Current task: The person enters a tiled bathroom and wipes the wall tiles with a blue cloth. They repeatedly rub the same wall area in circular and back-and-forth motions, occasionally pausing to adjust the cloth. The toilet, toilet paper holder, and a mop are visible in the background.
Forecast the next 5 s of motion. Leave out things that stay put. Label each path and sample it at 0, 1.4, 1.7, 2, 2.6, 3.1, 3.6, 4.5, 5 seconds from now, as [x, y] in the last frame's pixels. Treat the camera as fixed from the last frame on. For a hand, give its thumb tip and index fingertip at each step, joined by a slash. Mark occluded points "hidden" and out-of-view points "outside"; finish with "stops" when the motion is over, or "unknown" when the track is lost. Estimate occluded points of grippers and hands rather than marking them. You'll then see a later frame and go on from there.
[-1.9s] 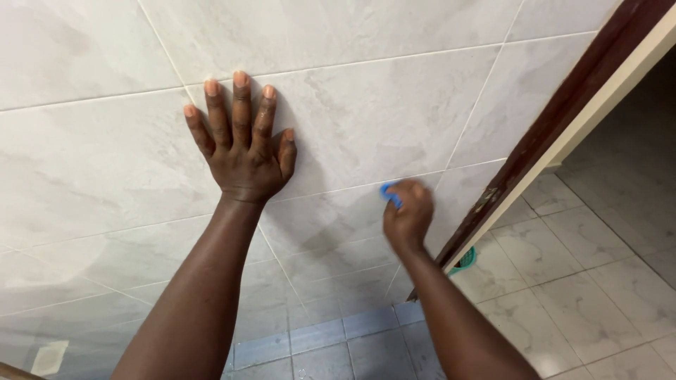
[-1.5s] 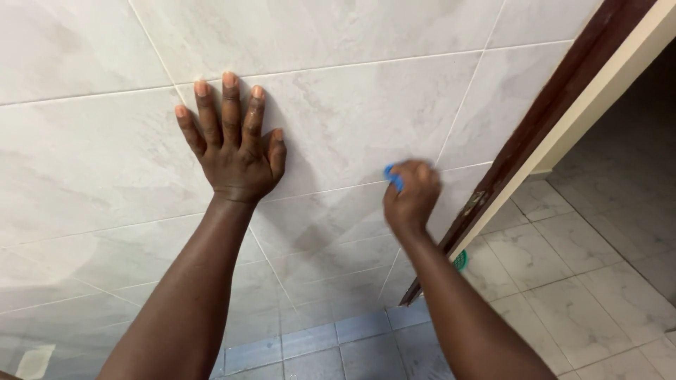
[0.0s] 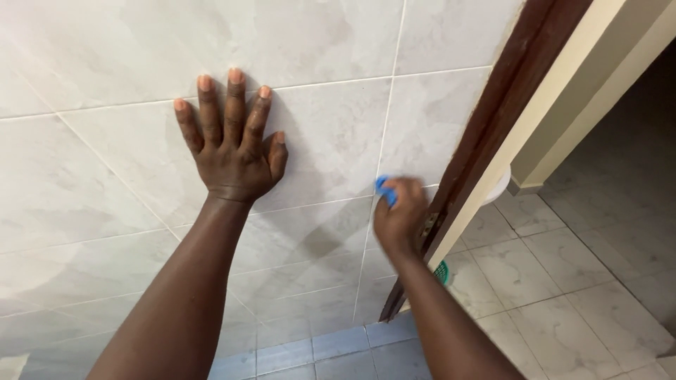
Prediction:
blue cloth: [386, 190] [391, 190] [437, 185] [391, 205] [392, 214] [372, 230] [373, 235] [444, 173] [441, 173]
left hand: [285, 127]/[267, 84] [278, 129]/[259, 86] [278, 129]/[260, 87] [280, 128]/[262, 86] [288, 130]/[266, 86] [280, 134]/[259, 89] [279, 138]/[256, 94] [273, 137]/[255, 95] [273, 139]/[254, 93]
right hand: [387, 198]/[382, 188] [389, 200]/[390, 184] [431, 193]/[436, 180] [388, 213]/[390, 200] [389, 221]/[392, 208] [369, 240]/[369, 228] [369, 245]/[371, 234] [441, 182]/[441, 168] [435, 178]/[440, 165]

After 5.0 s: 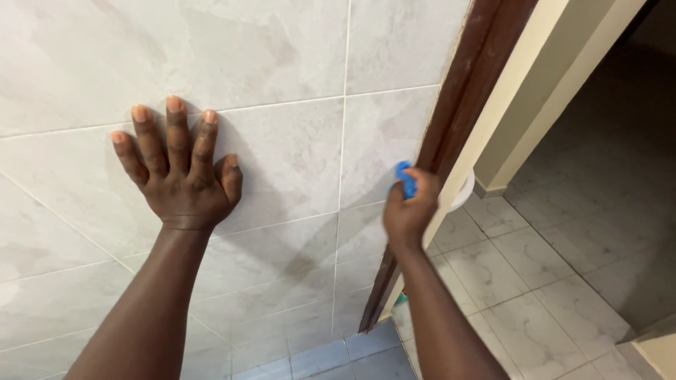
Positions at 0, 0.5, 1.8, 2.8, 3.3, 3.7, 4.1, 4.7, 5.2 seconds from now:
blue cloth: [406, 179] [377, 174] [394, 156] [337, 174] [346, 172] [419, 140] [389, 120] [398, 114] [384, 101]
left hand: [235, 152]/[213, 107] [237, 147]/[216, 105] [238, 147]/[215, 105] [288, 131]/[270, 90] [285, 136]/[266, 96] [282, 137]/[262, 95] [285, 134]/[265, 93] [280, 138]/[260, 98] [279, 144]/[260, 100]
right hand: [400, 184]/[404, 171] [373, 178]/[375, 165] [388, 163]/[393, 145] [342, 185]/[334, 163] [351, 182]/[340, 161] [410, 142]/[417, 126] [381, 126]/[385, 104] [389, 116]/[396, 98] [374, 102]/[375, 85]

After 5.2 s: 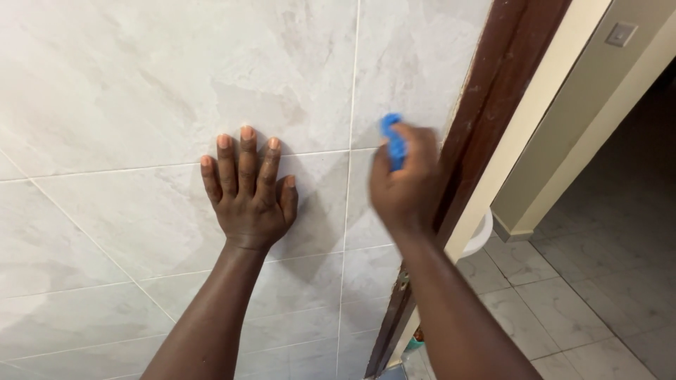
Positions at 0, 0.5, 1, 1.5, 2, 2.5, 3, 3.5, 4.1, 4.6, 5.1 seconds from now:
blue cloth: [394, 140] [383, 148] [365, 164] [349, 170] [410, 158] [396, 176] [346, 166] [329, 163] [282, 144] [317, 143] [385, 132]
left hand: [292, 175]/[277, 137] [293, 171]/[278, 133] [291, 173]/[277, 134] [291, 172]/[276, 135] [292, 172]/[277, 135] [208, 170]/[155, 130] [193, 175]/[138, 132] [182, 177]/[127, 136] [173, 176]/[117, 136] [170, 179]/[113, 136] [214, 146]/[173, 105]
right hand: [385, 141]/[386, 126] [379, 147]/[377, 135] [360, 166]/[359, 154] [350, 176]/[344, 161] [401, 160]/[406, 146] [392, 179]/[390, 165] [337, 166]/[338, 156] [320, 164]/[319, 151] [281, 147]/[268, 134] [315, 145]/[305, 131] [384, 139]/[383, 120]

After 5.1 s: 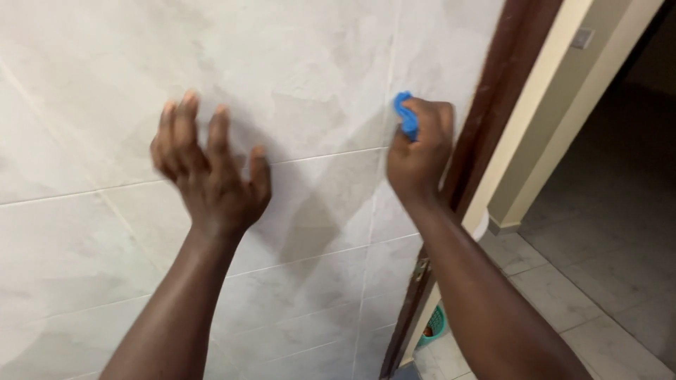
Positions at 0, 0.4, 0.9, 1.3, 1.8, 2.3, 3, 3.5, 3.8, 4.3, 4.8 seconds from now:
blue cloth: [406, 115] [438, 120] [422, 116] [417, 105] [385, 105] [387, 108] [321, 121] [282, 173] [261, 143] [226, 183] [209, 215]
left hand: [257, 140]/[224, 103] [326, 69]/[309, 24] [334, 79]/[319, 30] [331, 79]/[312, 32] [327, 80]/[309, 32] [323, 79]/[306, 33] [292, 87]/[301, 48] [115, 180]/[61, 144] [109, 182]/[53, 147] [121, 189]/[60, 153] [120, 190]/[55, 157]
right hand: [405, 122]/[404, 103] [440, 125]/[436, 107] [421, 123]/[424, 98] [415, 110]/[420, 90] [388, 103]/[384, 92] [391, 116]/[384, 98] [333, 133]/[319, 110] [284, 175]/[271, 176] [271, 149]/[253, 133] [240, 181]/[208, 177] [218, 214]/[191, 209]

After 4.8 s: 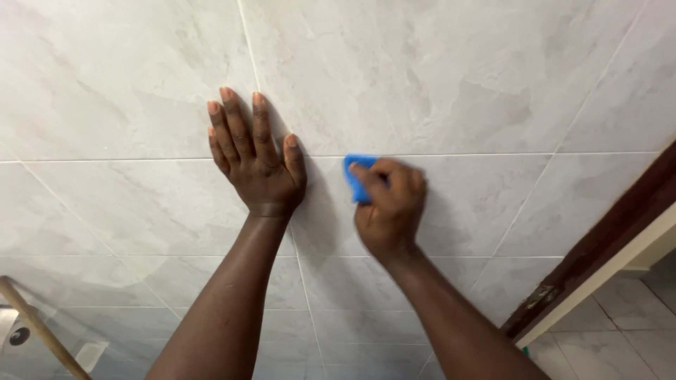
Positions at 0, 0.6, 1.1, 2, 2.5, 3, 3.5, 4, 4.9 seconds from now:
blue cloth: [359, 177] [336, 198] [324, 235] [271, 266] [334, 243] [347, 232] [360, 218] [428, 205] [382, 261]
left hand: [295, 134]/[259, 92] [304, 133]/[270, 94] [292, 126]/[261, 90] [250, 161]/[242, 128] [300, 162]/[289, 125] [291, 152]/[274, 117] [292, 154]/[274, 121] [296, 153]/[278, 120] [299, 155]/[281, 119]
right hand: [368, 179]/[345, 167] [340, 200]/[324, 189] [326, 236]/[324, 227] [283, 275]/[270, 266] [339, 253]/[334, 239] [355, 237]/[347, 226] [366, 227]/[360, 211] [427, 215]/[429, 198] [388, 270]/[379, 258]

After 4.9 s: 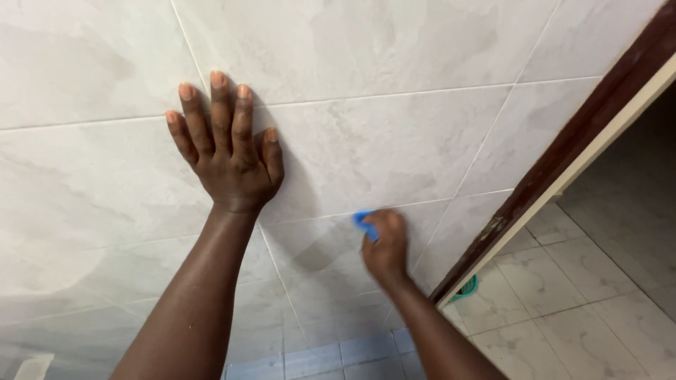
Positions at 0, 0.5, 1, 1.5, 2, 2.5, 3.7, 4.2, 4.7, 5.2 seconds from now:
blue cloth: [365, 224] [376, 228] [419, 201] [462, 179] [479, 181] [484, 166] [508, 117] [506, 91] [378, 125] [321, 168]
left hand: [272, 125]/[247, 85] [272, 124]/[246, 85] [323, 154]/[311, 114] [330, 156]/[318, 119] [338, 186]/[338, 156] [323, 190]/[322, 163] [269, 92]/[227, 46] [270, 95]/[226, 49] [261, 98]/[220, 54] [262, 100]/[221, 57]
right hand: [372, 231]/[363, 221] [380, 238]/[376, 228] [417, 207]/[418, 200] [455, 184]/[461, 178] [473, 191]/[476, 182] [474, 171]/[484, 162] [500, 124]/[510, 105] [497, 100]/[508, 75] [382, 138]/[377, 111] [325, 177]/[317, 159]

